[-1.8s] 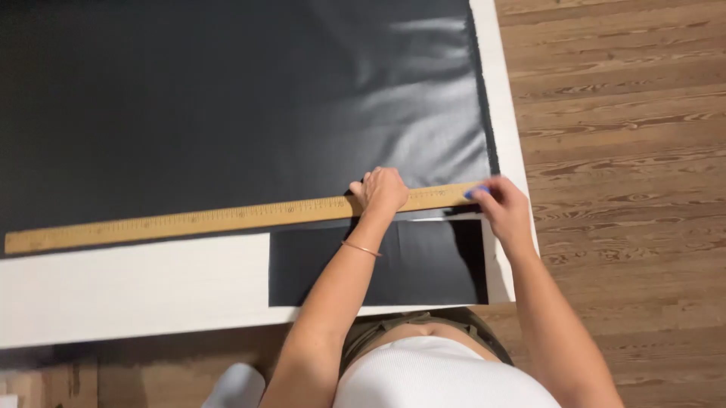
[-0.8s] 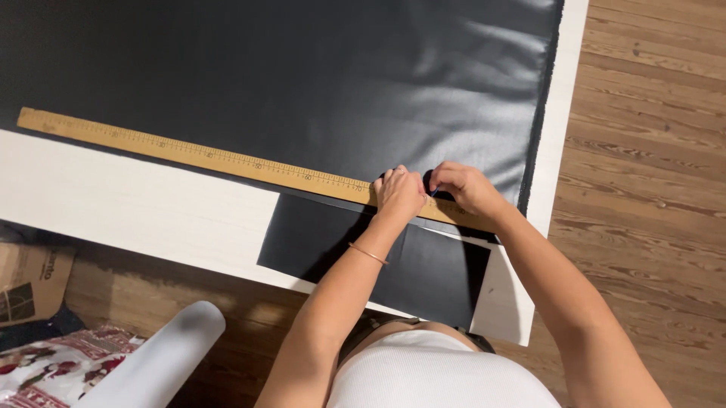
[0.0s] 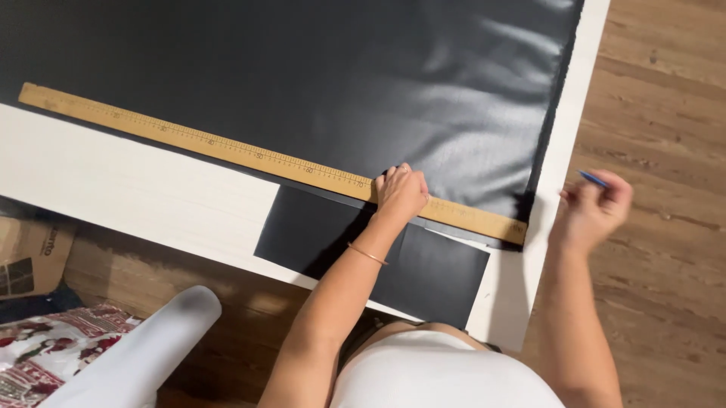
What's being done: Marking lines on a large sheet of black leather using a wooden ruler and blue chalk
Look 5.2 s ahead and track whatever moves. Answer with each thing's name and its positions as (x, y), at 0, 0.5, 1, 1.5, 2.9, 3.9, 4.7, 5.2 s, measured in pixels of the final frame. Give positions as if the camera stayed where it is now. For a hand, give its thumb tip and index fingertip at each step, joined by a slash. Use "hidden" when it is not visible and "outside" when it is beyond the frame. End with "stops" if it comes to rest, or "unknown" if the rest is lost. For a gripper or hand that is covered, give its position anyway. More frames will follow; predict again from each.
long wooden ruler: (263, 160) (260, 161) (215, 150) (173, 128) (264, 41) (290, 126) (217, 116) (198, 126)
blue tailor's chalk: (594, 179) (540, 251) (454, 236) (416, 230) (192, 154) (361, 239) hidden hidden
left hand: (422, 193)/(426, 195) (422, 194)/(422, 197) (320, 195)/(332, 171) (274, 179)/(282, 150) (282, 28)/(289, 30) (225, 129)/(249, 103) (291, 146)/(306, 124) (268, 156)/(283, 136)
right hand: (585, 186)/(597, 182) (533, 255)/(543, 251) (455, 239)/(461, 236) (414, 231)/(418, 232) (180, 147)/(192, 146) (353, 228)/(361, 226) (483, 221)/(485, 202) (455, 207)/(452, 187)

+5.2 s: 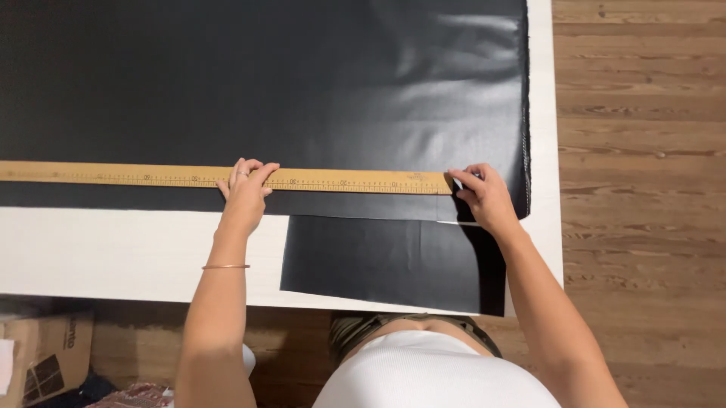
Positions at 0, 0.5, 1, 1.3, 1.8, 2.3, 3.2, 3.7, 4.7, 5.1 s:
long wooden ruler: (197, 177) (193, 171) (192, 181) (191, 189) (188, 194) (185, 193) (172, 192) (174, 186) stops
blue tailor's chalk: hidden hidden (467, 176) (468, 180) (468, 183) (469, 182) (396, 232) (342, 217) (346, 213) (343, 206)
left hand: (269, 190)/(278, 167) (261, 189)/(269, 168) (265, 199)/(269, 179) (265, 205)/(268, 184) (264, 206)/(268, 185) (264, 207)/(268, 183) (309, 209)/(308, 178) (336, 207)/(338, 184) stops
right hand: (459, 192)/(451, 174) (445, 191)/(444, 178) (444, 194)/(444, 183) (445, 199)/(444, 187) (444, 204)/(444, 190) (443, 205)/(444, 190) (393, 235)/(398, 232) (342, 216)/(344, 219) (344, 213)/(350, 215) (337, 203)/(345, 212)

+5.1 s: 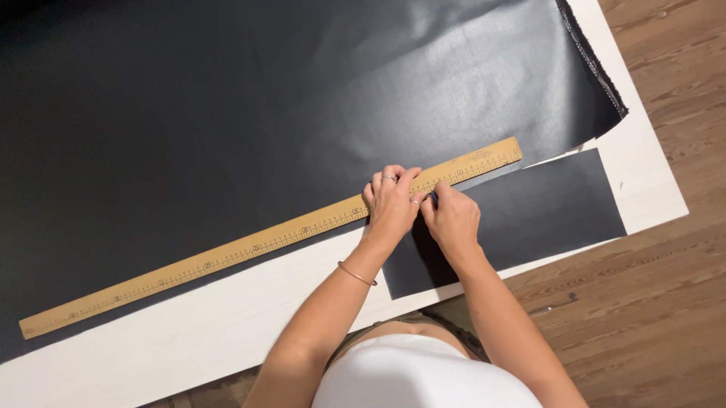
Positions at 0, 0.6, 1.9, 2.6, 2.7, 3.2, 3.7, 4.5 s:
blue tailor's chalk: (433, 197) (451, 259) (463, 222) (443, 206) (440, 200) (439, 206) (432, 199) (432, 202)
small black leather rectangle: (500, 221) (498, 227) (508, 234) stops
left hand: (423, 198)/(417, 174) (374, 225)/(368, 190) (369, 211)/(366, 186) (367, 211)/(364, 187) (365, 211)/(363, 186) (420, 204)/(412, 171) (413, 194)/(414, 169) (413, 194)/(414, 170)
right hand: (427, 197)/(438, 202) (448, 261)/(450, 259) (460, 223)/(464, 221) (442, 206)/(447, 207) (439, 204)/(445, 203) (438, 207)/(446, 210) (430, 203)/(439, 205) (431, 205)/(440, 205)

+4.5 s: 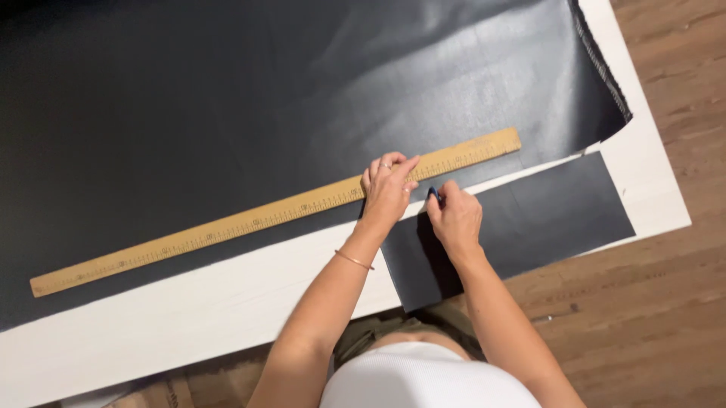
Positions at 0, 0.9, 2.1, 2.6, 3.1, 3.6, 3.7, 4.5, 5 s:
long wooden ruler: (261, 218) (262, 221) (184, 256) (181, 264) (181, 265) (186, 258) (185, 259) (178, 258) (177, 260)
blue tailor's chalk: (433, 194) (468, 194) (387, 223) (459, 179) stops
left hand: (415, 185)/(417, 162) (420, 194)/(418, 162) (298, 227)/(294, 202) stops
right hand: (432, 196)/(441, 197) (464, 199)/(472, 201) (386, 227)/(388, 220) (457, 185)/(454, 179) stops

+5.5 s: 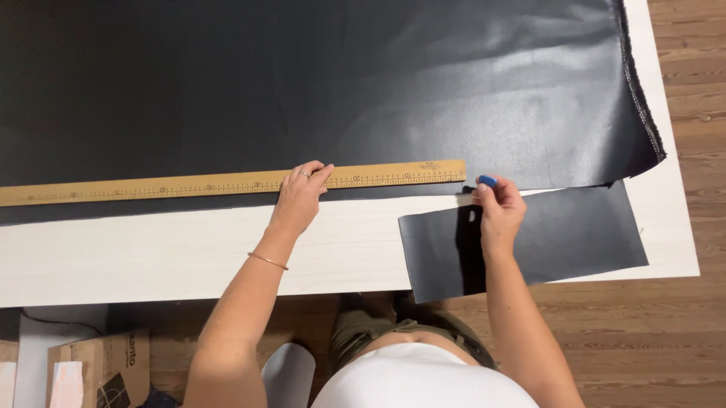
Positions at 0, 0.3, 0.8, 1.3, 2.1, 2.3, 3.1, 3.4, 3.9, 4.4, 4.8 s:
blue tailor's chalk: (485, 181) (470, 192) (457, 197) (407, 203) (375, 195) (373, 193) (376, 190) (376, 190) (373, 186) (398, 201) (392, 199)
left hand: (324, 189)/(331, 169) (324, 189)/(330, 169) (322, 188)/(327, 167) (321, 190)/(324, 169) (337, 192)/(336, 165) (339, 189)/(338, 165) (339, 188)/(337, 165) (340, 188)/(338, 165) (340, 187)/(339, 165) (343, 189)/(342, 167) (336, 189)/(335, 166)
right hand: (481, 187)/(485, 180) (467, 194)/(471, 185) (455, 203)/(461, 196) (408, 208)/(410, 202) (374, 201)/(377, 200) (374, 200)/(377, 199) (373, 197)/(377, 197) (373, 196)/(378, 196) (371, 194)/(378, 195) (388, 205)/(399, 217) (389, 210)/(397, 190)

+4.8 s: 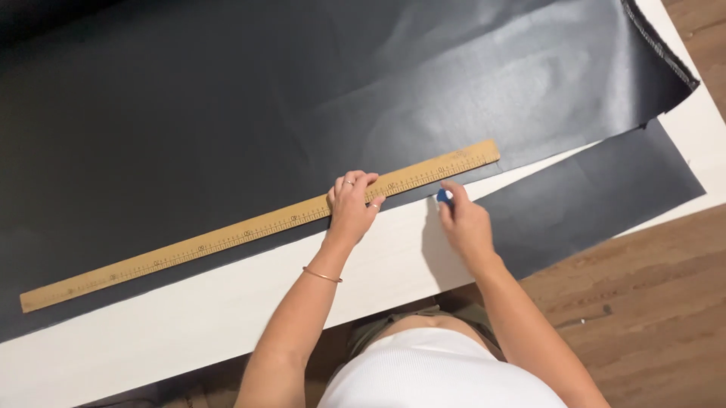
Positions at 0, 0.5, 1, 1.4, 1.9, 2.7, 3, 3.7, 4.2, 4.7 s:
long wooden ruler: (251, 229) (249, 227) (249, 226) (254, 228) (250, 229) (238, 232) (188, 254) (173, 262) stops
blue tailor's chalk: (444, 196) (416, 191) (447, 188) (477, 185) (464, 201) (397, 237) (417, 227) (434, 174) (433, 178) (433, 182)
left hand: (382, 201)/(375, 179) (382, 199)/(373, 177) (381, 199)/(372, 177) (383, 200)/(375, 179) (377, 202)/(371, 178) (365, 207)/(365, 183) (313, 226)/(311, 201) (296, 232)/(293, 208) (295, 231)/(290, 208) (296, 232)/(287, 207)
right hand: (443, 207)/(446, 186) (416, 197)/(421, 190) (411, 201)/(415, 196) (477, 194)/(487, 178) (471, 208)/(465, 198) (408, 246)/(400, 229) (409, 239)/(423, 222) (434, 177)/(429, 176) (431, 183)/(426, 181) (434, 187)/(428, 183)

